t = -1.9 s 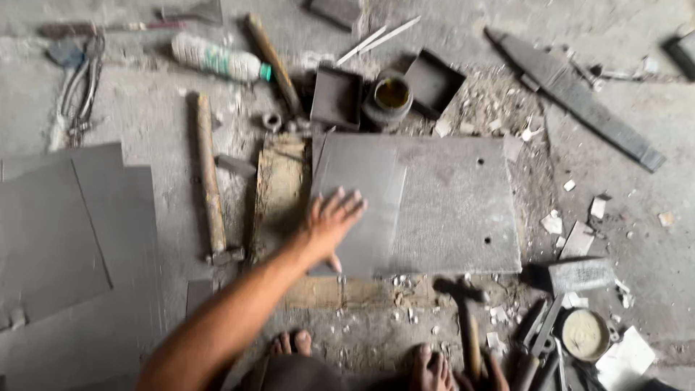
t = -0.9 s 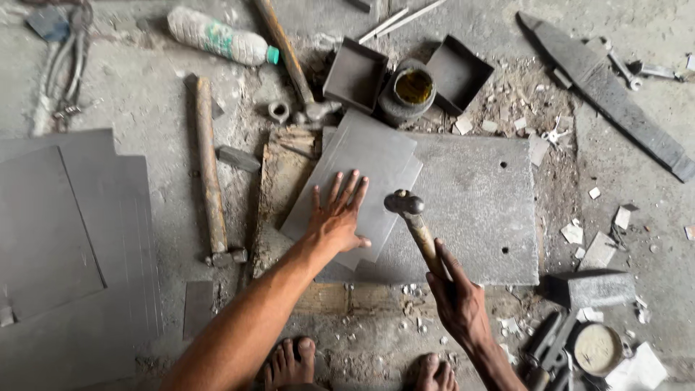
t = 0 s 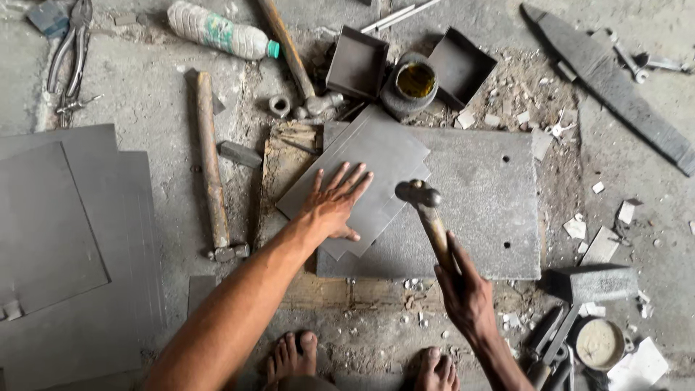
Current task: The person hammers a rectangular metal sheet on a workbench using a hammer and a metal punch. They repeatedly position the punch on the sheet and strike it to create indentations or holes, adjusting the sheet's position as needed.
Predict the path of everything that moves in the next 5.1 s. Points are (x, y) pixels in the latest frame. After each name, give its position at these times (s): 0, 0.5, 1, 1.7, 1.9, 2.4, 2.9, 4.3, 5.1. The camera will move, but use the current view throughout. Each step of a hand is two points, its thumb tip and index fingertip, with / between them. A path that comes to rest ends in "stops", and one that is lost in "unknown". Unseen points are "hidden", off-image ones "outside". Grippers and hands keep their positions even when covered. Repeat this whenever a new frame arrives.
notched rectangular metal sheet: (355, 182) (355, 185) (367, 181) (385, 204) (398, 199) (409, 214) stops
ball-peen hammer with wooden handle: (437, 236) (431, 235) (461, 274) (488, 321) stops
left hand: (354, 246)/(367, 172) (353, 246)/(366, 170) (343, 239)/(375, 173) (327, 271)/(365, 205) (339, 242)/(385, 188) (398, 300)/(420, 254) (356, 323)/(353, 274) (351, 317)/(346, 273) (348, 311)/(344, 265)
right hand: (439, 268)/(450, 236) (433, 262)/(441, 231) (459, 289)/(463, 268) (519, 370)/(521, 363) outside outside (500, 347)/(504, 340) (482, 339)/(490, 336) (477, 334)/(486, 331)

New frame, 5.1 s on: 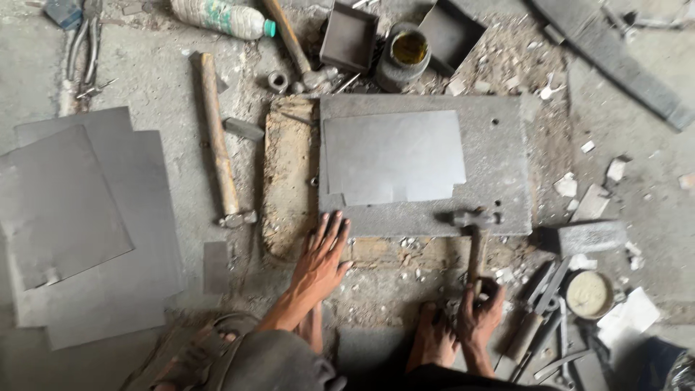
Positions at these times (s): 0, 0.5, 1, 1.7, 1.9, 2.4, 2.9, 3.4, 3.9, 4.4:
left hand: (351, 265)/(346, 221) (354, 262)/(346, 221) (336, 212)/(327, 171) (324, 306)/(299, 240) (307, 217)/(305, 191) (341, 238)/(339, 211) (356, 246)/(362, 212) (357, 251)/(364, 214) (357, 244)/(363, 208) (358, 244)/(362, 209)
right hand: (475, 287)/(484, 284) (471, 288)/(488, 282) (481, 254)/(488, 240) (593, 250)/(585, 230) (554, 257)/(545, 244) (458, 259)/(474, 231) (426, 248)/(437, 216) (426, 252)/(435, 223) (429, 242)/(434, 211) (428, 243)/(434, 212)

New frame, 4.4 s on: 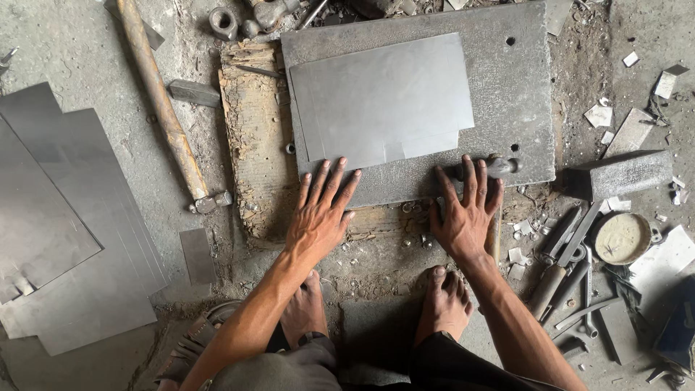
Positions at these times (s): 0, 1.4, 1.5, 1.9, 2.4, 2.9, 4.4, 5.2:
ball-peen hammer with wooden handle: (494, 223) (494, 223) (494, 223) (494, 223) (494, 223) (494, 223) (461, 179) (500, 174)
short flat steel chisel: hidden hidden hidden hidden outside outside (381, 140) (372, 132)
left hand: (354, 211)/(355, 173) (278, 99)/(270, 89) (284, 67)/(272, 53) outside outside (270, 28)/(272, 35) (391, 151)/(390, 141) (389, 145)/(390, 139)
right hand: (435, 203)/(441, 167) (433, 209)/(448, 177) (431, 210)/(447, 178) (428, 224)/(442, 205) unknown

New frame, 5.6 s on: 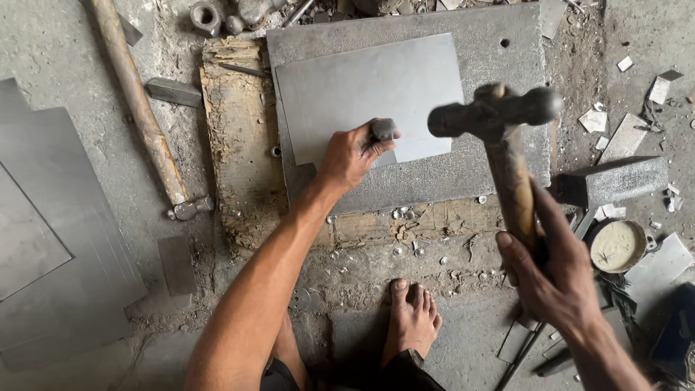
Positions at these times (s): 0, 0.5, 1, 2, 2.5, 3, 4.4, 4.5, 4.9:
notched rectangular metal sheet: (370, 102) (370, 102) (370, 102) (370, 102) (377, 104) (370, 94) (323, 120) stops
ball-peen hammer with wooden handle: (514, 187) (613, 175) (512, 171) (477, 279) (472, 287) (472, 287) (389, 176) stops
short flat steel chisel: (381, 133) (388, 141) (385, 130) (384, 264) stops
left hand: (392, 141)/(392, 129) (394, 151)/(393, 133) (392, 139)/(390, 136) (355, 151)/(345, 99) (338, 130)/(299, 65) (327, 122)/(282, 53) (270, 149)/(230, 125) stops
right hand: (500, 238)/(531, 180) (477, 215)/(495, 158) (504, 225)/(530, 168) (463, 305)/(479, 281) (414, 129)/(443, 83) (413, 244)/(358, 246) (400, 216)/(411, 177) stops

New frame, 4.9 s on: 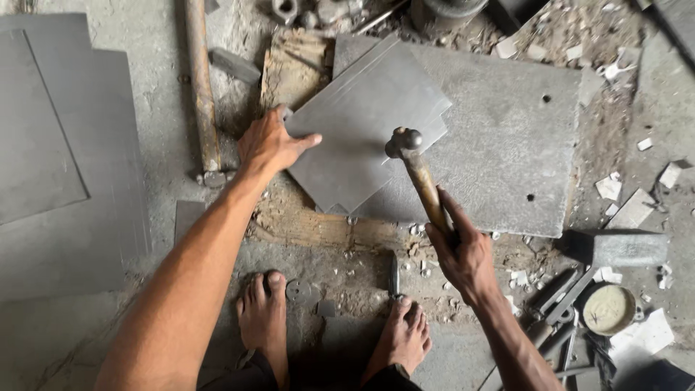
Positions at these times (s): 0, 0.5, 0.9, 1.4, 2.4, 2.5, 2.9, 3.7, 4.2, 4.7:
notched rectangular metal sheet: (366, 124) (364, 115) (363, 124) (389, 127) (392, 142) (390, 143) (381, 171) stops
ball-peen hammer with wooden handle: (425, 188) (408, 189) (439, 185) (517, 268) (584, 251) stops
grimy jar of oil: (446, 11) (446, 11) (446, 11) (446, 11) (446, 11) (446, 11) (446, 11) (525, 7) outside outside
left hand: (318, 136)/(283, 106) (317, 135)/(283, 108) (317, 137)/(284, 108) (348, 147)/(308, 127) (352, 135)/(325, 117) (358, 118)/(336, 103) (429, 2)/outside outside outside outside
right hand: (429, 223)/(445, 191) (421, 229)/(431, 194) (436, 222)/(450, 189) (491, 289)/(502, 283) (474, 204)/(489, 181) (477, 158)/(503, 127) (501, 78)/(531, 48) (493, 81)/(521, 51) (486, 84)/(517, 53) (493, 75)/(522, 42)

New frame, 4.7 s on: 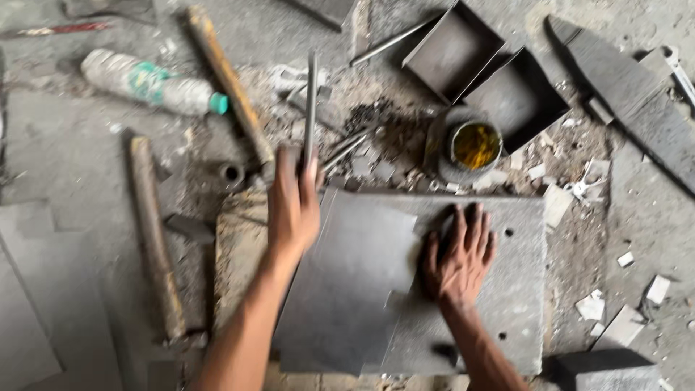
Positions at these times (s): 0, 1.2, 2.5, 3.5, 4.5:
notched rectangular metal sheet: (347, 282) (333, 221) (329, 236) (325, 259) (325, 259)
long thin steel punch: (311, 114) (264, 264) (266, 264) (297, 297) (370, 297)
left hand: (308, 163)/(311, 156) (287, 314)/(246, 298) (287, 315)/(259, 303) (308, 322)/(308, 314) (345, 316)/(358, 306)
right hand: (434, 239)/(459, 209) (383, 330)/(364, 304) (383, 332)/(364, 304) outside outside

